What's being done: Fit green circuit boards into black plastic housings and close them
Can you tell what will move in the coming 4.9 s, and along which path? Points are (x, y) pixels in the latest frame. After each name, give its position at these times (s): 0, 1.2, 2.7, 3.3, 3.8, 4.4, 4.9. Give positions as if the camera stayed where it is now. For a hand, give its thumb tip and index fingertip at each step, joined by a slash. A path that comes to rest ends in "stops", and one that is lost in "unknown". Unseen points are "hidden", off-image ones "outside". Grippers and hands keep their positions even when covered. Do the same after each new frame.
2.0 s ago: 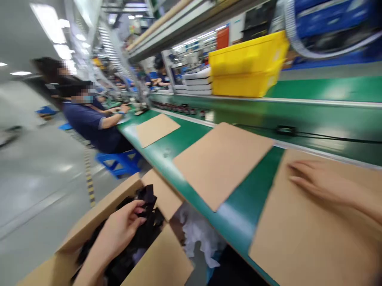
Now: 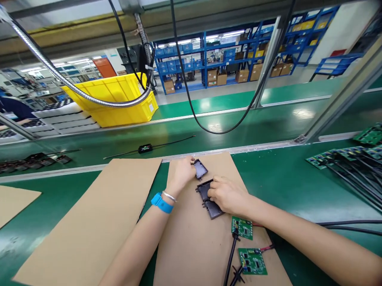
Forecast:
black plastic housing: (199, 168) (208, 178) stops
green circuit board with cables: (242, 227) (218, 198) (213, 219) (212, 220) (213, 219) (211, 216) (211, 215)
left hand: (197, 163)/(194, 159) (218, 198)/(217, 201) (211, 219)/(208, 204) (204, 221)/(207, 205) (195, 218)/(202, 220) (199, 213)/(203, 213) (200, 213)/(205, 214)
right hand: (212, 196)/(215, 201) (235, 193)/(228, 186) (218, 207)/(218, 211) (217, 208)/(219, 212) (217, 211)/(218, 213) (215, 215)/(216, 214) (213, 216)/(219, 218)

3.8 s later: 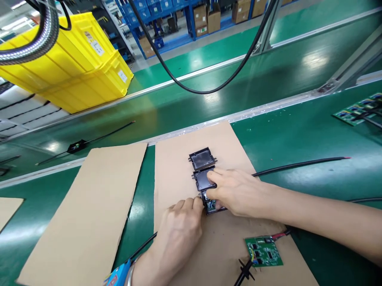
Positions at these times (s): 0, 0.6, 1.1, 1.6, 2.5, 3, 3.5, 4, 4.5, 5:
black plastic housing: (214, 203) (210, 204) (209, 205) (222, 201) (224, 196) stops
green circuit board with cables: (212, 203) (210, 202) (209, 203) (220, 199) (223, 196) (224, 196) (224, 192) (225, 194) (224, 197) (224, 193)
left hand: (190, 211)/(198, 211) (193, 205)/(199, 203) (195, 204)/(202, 203) (205, 214)/(214, 206) (211, 220)/(219, 207) (211, 212)/(226, 202) (210, 217)/(225, 211) (211, 218)/(227, 198) (210, 217)/(228, 193) (215, 210)/(230, 198)
right hand: (216, 198)/(217, 200) (213, 205)/(215, 202) (211, 209)/(218, 208) (242, 190)/(228, 185) (234, 191)/(220, 181) (247, 190)/(239, 199) (243, 197)/(241, 202) (246, 192)/(239, 192) (242, 193)/(236, 197) (246, 192)/(234, 193)

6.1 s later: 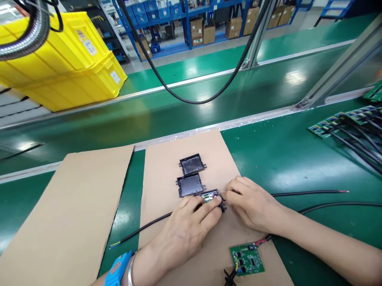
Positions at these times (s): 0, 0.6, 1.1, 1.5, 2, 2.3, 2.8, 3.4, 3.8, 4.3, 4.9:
black plastic housing: (213, 200) (210, 205) (196, 159) (83, 142) stops
black plastic housing: (190, 185) (190, 185) (190, 185) (190, 185) (207, 221) (202, 227) (202, 227) (201, 215) stops
green circuit board with cables: (211, 198) (210, 205) (196, 159) (83, 142) stops
green circuit board with cables: (247, 259) (247, 259) (247, 259) (247, 259) (246, 259) (216, 252) (199, 217) stops
left hand: (201, 218)/(219, 211) (176, 217)/(192, 199) (145, 168)/(147, 172) (172, 146)/(170, 140) (214, 261)/(213, 230) (215, 254)/(218, 261) (200, 240)/(194, 221) (194, 230)/(195, 203) (194, 230)/(195, 205) (188, 232)/(191, 213) (173, 228)/(182, 227)
right hand: (235, 199)/(230, 205) (246, 198)/(239, 195) (247, 137)/(245, 141) (225, 128)/(223, 127) (259, 259)/(253, 263) (242, 241)/(235, 241) (215, 220)/(208, 219) (209, 213)/(210, 218) (209, 209)/(209, 214) (204, 211)/(202, 213) (203, 212)/(204, 214)

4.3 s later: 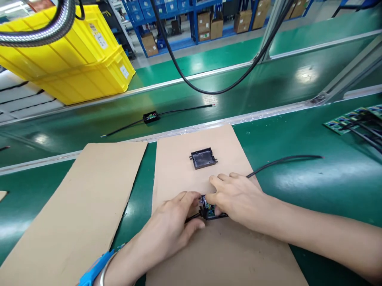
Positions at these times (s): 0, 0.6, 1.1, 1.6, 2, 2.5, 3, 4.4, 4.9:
black plastic housing: (213, 207) (214, 208) (216, 208) (218, 211) (220, 207) (218, 202) (217, 201) (222, 203) (225, 206)
green circuit board with cables: (211, 207) (213, 208) (215, 208) (219, 213) (222, 207) (218, 202) (216, 200) (222, 203) (225, 205)
left hand: (199, 220)/(203, 203) (184, 216)/(193, 216) (189, 216)/(195, 216) (196, 208)/(198, 211) (214, 228)/(224, 211) (209, 221)/(221, 214) (206, 225)/(219, 212) (214, 229)/(224, 217) (213, 229)/(229, 202)
right hand: (215, 202)/(213, 204) (214, 203)/(215, 205) (210, 209)/(210, 194) (210, 210)/(210, 197) (225, 218)/(219, 201) (240, 196)/(228, 180) (245, 195)/(235, 204) (239, 203)/(235, 207) (240, 197)/(232, 201)

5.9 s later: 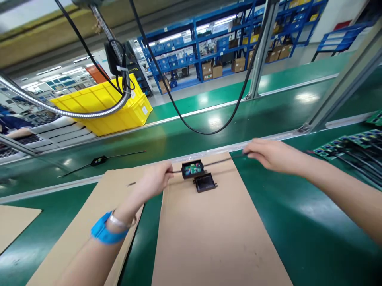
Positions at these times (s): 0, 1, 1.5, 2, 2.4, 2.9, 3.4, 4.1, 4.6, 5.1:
black plastic housing: (193, 169) (146, 169) stops
black plastic housing: (205, 184) hidden hidden hidden (207, 214) stops
green circuit board with cables: (193, 169) (146, 169) stops
strip of wired green circuit boards: hidden hidden outside outside (264, 200) (258, 261) (250, 218) (257, 257) (257, 259) (256, 262)
strip of wired green circuit boards: hidden (347, 146) (314, 174) stops
green circuit board with cables: hidden hidden hidden hidden hidden hidden hidden (243, 214) (245, 219) (246, 234)
right hand: (248, 154)/(243, 155) (355, 163)/(362, 156) (349, 187)/(354, 191) outside unknown

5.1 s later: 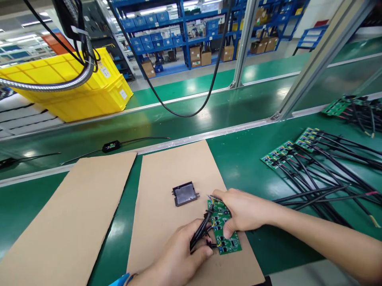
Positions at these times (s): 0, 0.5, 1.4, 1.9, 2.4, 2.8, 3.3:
strip of wired green circuit boards: (224, 226) (216, 222) (216, 228) stops
green circuit board with cables: (217, 206) (212, 201) (172, 191) (182, 196) stops
left hand: (211, 252)/(216, 240) (199, 236)/(204, 227) (174, 194)/(177, 191) (178, 206)/(178, 189) (175, 206)/(177, 188) (166, 198)/(170, 203) (164, 204)/(167, 207)
right hand: (227, 237)/(218, 207) (223, 207)/(217, 201) (186, 193)/(177, 192) (188, 188)/(184, 193) stops

